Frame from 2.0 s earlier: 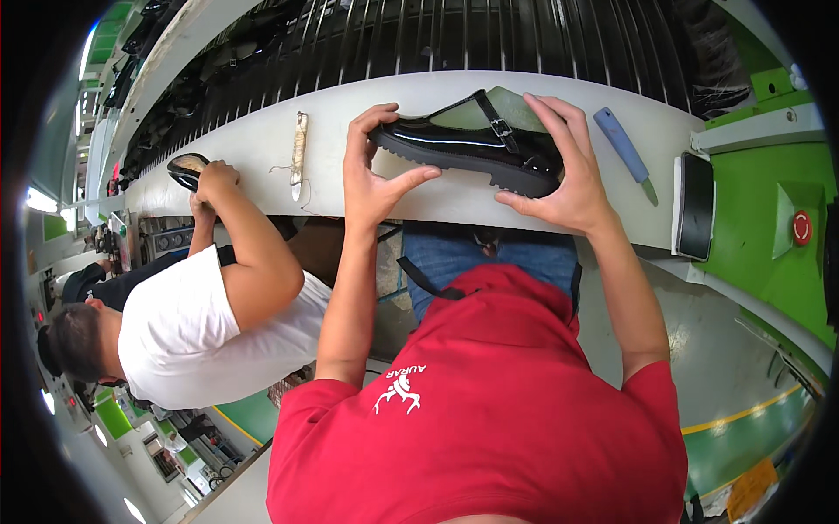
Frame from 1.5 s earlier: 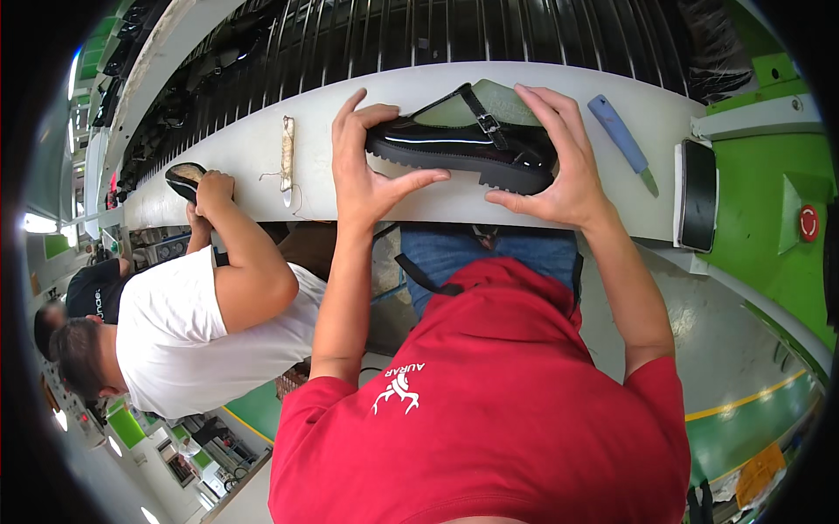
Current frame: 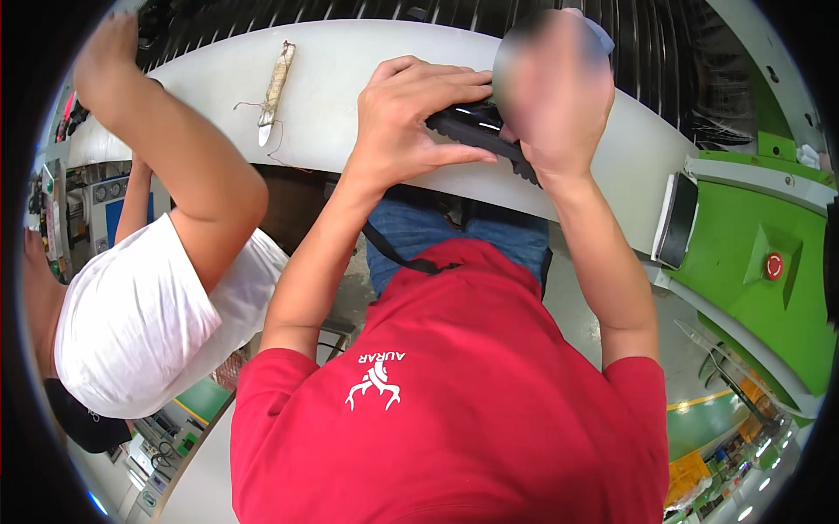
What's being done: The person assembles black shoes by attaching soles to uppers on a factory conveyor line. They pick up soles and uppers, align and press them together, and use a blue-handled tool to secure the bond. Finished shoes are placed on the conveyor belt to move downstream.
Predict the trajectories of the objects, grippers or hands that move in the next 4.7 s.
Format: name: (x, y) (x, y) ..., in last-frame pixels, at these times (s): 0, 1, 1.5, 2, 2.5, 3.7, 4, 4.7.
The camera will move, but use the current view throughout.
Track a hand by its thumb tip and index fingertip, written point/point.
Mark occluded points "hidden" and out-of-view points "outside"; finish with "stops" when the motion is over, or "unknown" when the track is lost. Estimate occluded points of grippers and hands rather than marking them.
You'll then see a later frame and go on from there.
black patent shoe on green last: (482, 127) (506, 120) (488, 110) (491, 117) (481, 130) (490, 122) (489, 129) (549, 168)
blue-handled knife: (566, 68) (624, 123) (607, 108) (698, 181) (618, 148) (623, 157) stops
left hand: (488, 152)/(479, 93) (477, 156)/(479, 79) (547, 187)/(562, 77) (542, 187)/(576, 100) (528, 196)/(565, 121) (327, 46)/(402, 51) (328, 17)/(447, 1) (596, 106)/(590, 64)
right hand: (570, 17)/(542, 46) (672, 86)/(626, 84) (643, 56)/(616, 78) (726, 145)/(694, 156) (594, 124)/(623, 110) (562, 124)/(570, 94) (517, 204)/(566, 178) (528, 235)/(586, 198)

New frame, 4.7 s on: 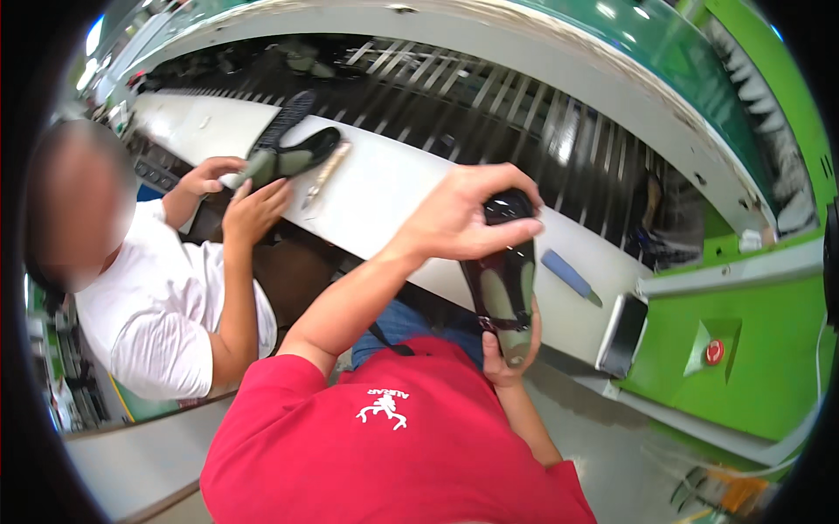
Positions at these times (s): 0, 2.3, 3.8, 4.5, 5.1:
left hand: (534, 230)/(534, 202) outside (520, 174)/(509, 146) (518, 177)/(509, 148) (506, 203)/(504, 170)
right hand: (486, 335)/(535, 308) (456, 264)/(466, 242) (504, 289)/(525, 272) (503, 304)/(523, 294) (560, 258)/(580, 240)

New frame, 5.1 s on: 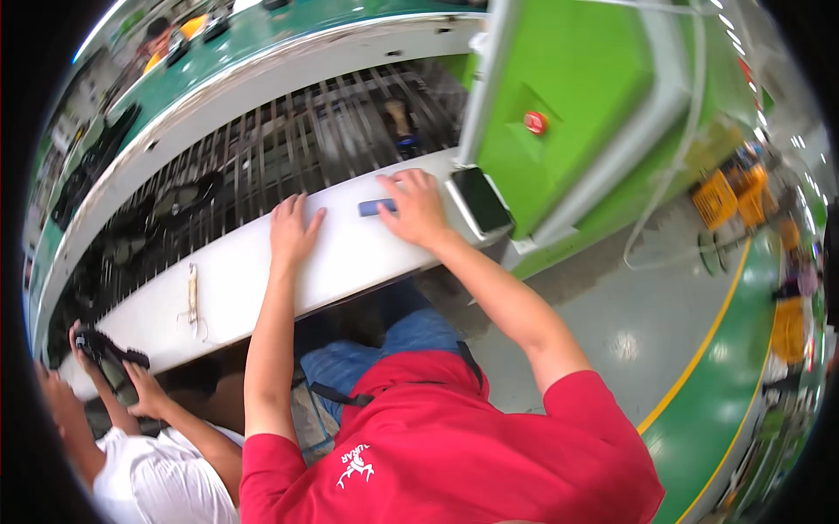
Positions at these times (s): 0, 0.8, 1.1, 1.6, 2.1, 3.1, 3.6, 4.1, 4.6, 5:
blue-handled knife: (388, 206) (392, 211) (389, 179) (345, 166) (366, 177) (347, 196) (368, 158) (358, 197) (329, 166) (337, 188)
left hand: (321, 211)/(303, 193) (331, 216)/(309, 197) (337, 215)/(316, 195) (312, 194)/(305, 195) (308, 196)/(300, 195) (295, 193)/(291, 194) (287, 192)/(289, 197) (289, 190)/(294, 199) (278, 198)/(294, 204) (270, 201)/(295, 208)
right hand: (383, 205)/(382, 180) (388, 222)/(386, 203) (381, 185)/(383, 166) (334, 156)/(336, 144) (353, 148)/(352, 161) (348, 159)/(349, 155) (360, 142)/(349, 144) (349, 166)/(353, 157) (358, 145)/(352, 148) (346, 153)/(340, 154)

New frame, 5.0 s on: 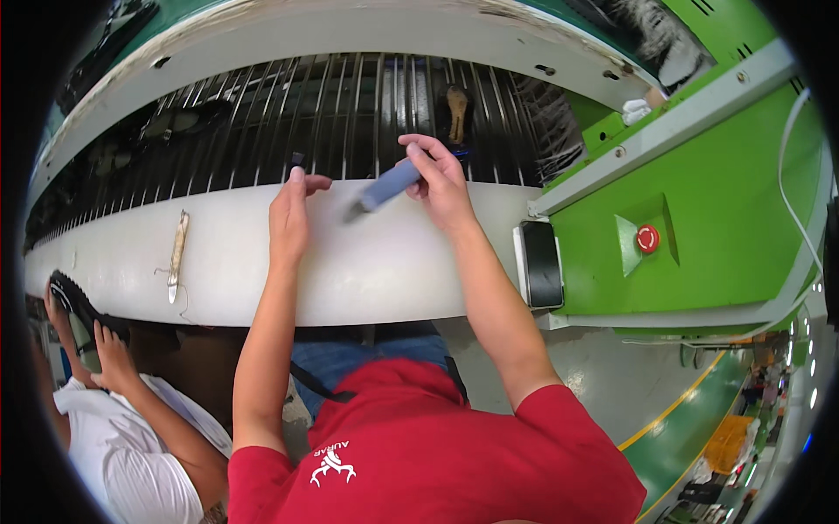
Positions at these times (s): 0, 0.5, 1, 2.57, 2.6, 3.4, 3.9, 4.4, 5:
blue-handled knife: (385, 189) (405, 206) (365, 193) (368, 241) (366, 243) (371, 267) (401, 231) (397, 288) (370, 312)
left hand: (296, 172)/(323, 183) (301, 175)/(324, 190) (293, 177)/(311, 194) (355, 203)/(340, 174) (357, 204)/(342, 174) (357, 200)/(341, 174) (357, 202)/(343, 176) (359, 203)/(343, 177) (364, 201)/(347, 176)
right hand: (411, 147)/(402, 141) (401, 149)/(395, 148) (381, 149)/(383, 152) (357, 184)/(352, 192) (350, 193)/(344, 205) (333, 319)/(344, 320) (370, 220)/(372, 245) (354, 284)/(358, 294) (330, 329)/(344, 330)

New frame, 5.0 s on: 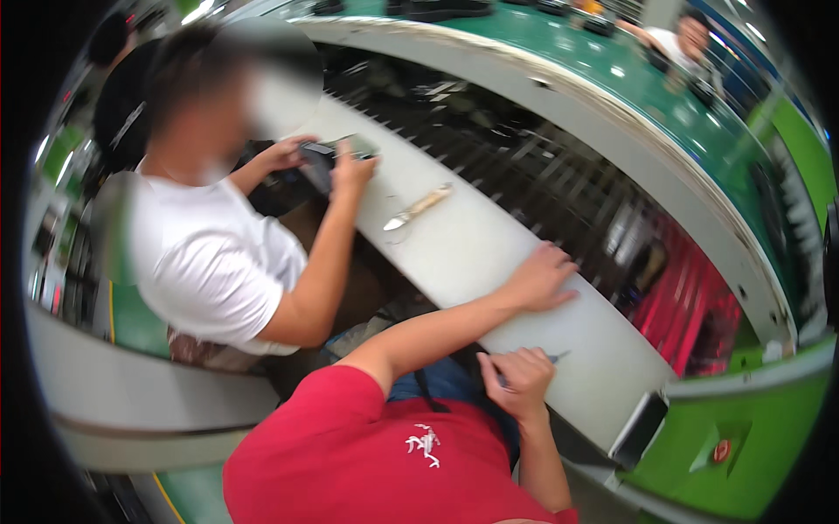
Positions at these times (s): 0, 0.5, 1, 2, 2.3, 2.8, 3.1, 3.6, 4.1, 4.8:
blue-handled knife: (527, 371) (579, 336) (577, 290) (542, 193) (540, 195) (545, 273) (537, 278) (518, 267) (547, 276) (560, 188)
left hand: (572, 295)/(574, 268) (582, 298)/(578, 275) (569, 259)/(563, 249) (532, 256)/(520, 238) (535, 257)/(523, 238) (527, 280)/(524, 251) (525, 274)/(523, 251) (523, 272)/(522, 251) (541, 311)/(525, 263) (546, 299)/(540, 245)
right hand: (489, 357)/(498, 366) (598, 289)/(586, 300) (574, 238)/(574, 245) (528, 148)/(524, 151) (529, 155)/(526, 157) (558, 249)/(548, 250) (531, 253)/(524, 263) (501, 248)/(497, 260) (562, 218)/(554, 234) (548, 163)/(549, 183)

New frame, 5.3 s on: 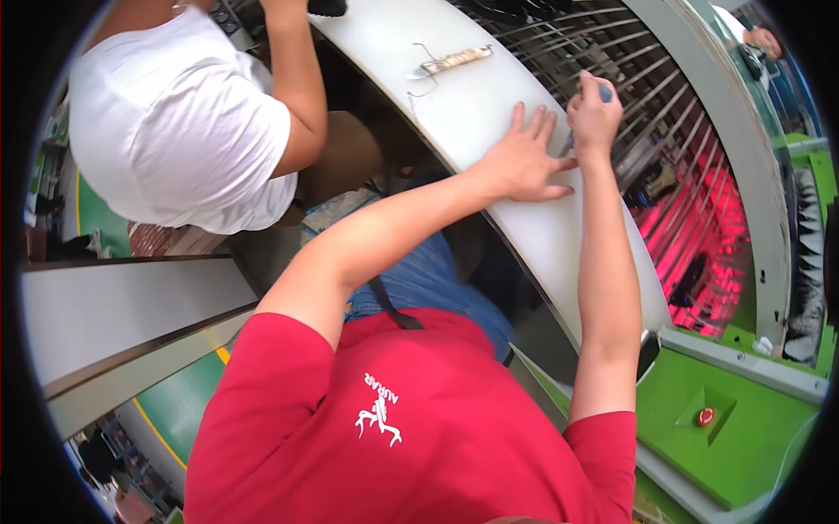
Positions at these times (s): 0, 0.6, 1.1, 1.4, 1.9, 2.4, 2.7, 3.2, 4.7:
blue-handled knife: (587, 118) (607, 115) (638, 152) (672, 170) (618, 139) (565, 82) (520, 77) (577, 82) (629, 210)
left hand: (567, 194)/(573, 159) (573, 201)/(580, 171) (578, 206)/(586, 164) (572, 224)/(585, 172) (573, 226)/(582, 175) (570, 211)/(585, 170) (569, 220)/(587, 176) (559, 203)/(576, 163) (551, 187)/(561, 155)
right hand: (584, 73)/(581, 83) (612, 77)/(605, 90) (660, 108)/(657, 117) (705, 122)/(700, 129) (630, 96)/(630, 104) (560, 42)/(555, 56) (498, 42)/(501, 64) (578, 39)/(571, 57) (625, 193)/(637, 200)

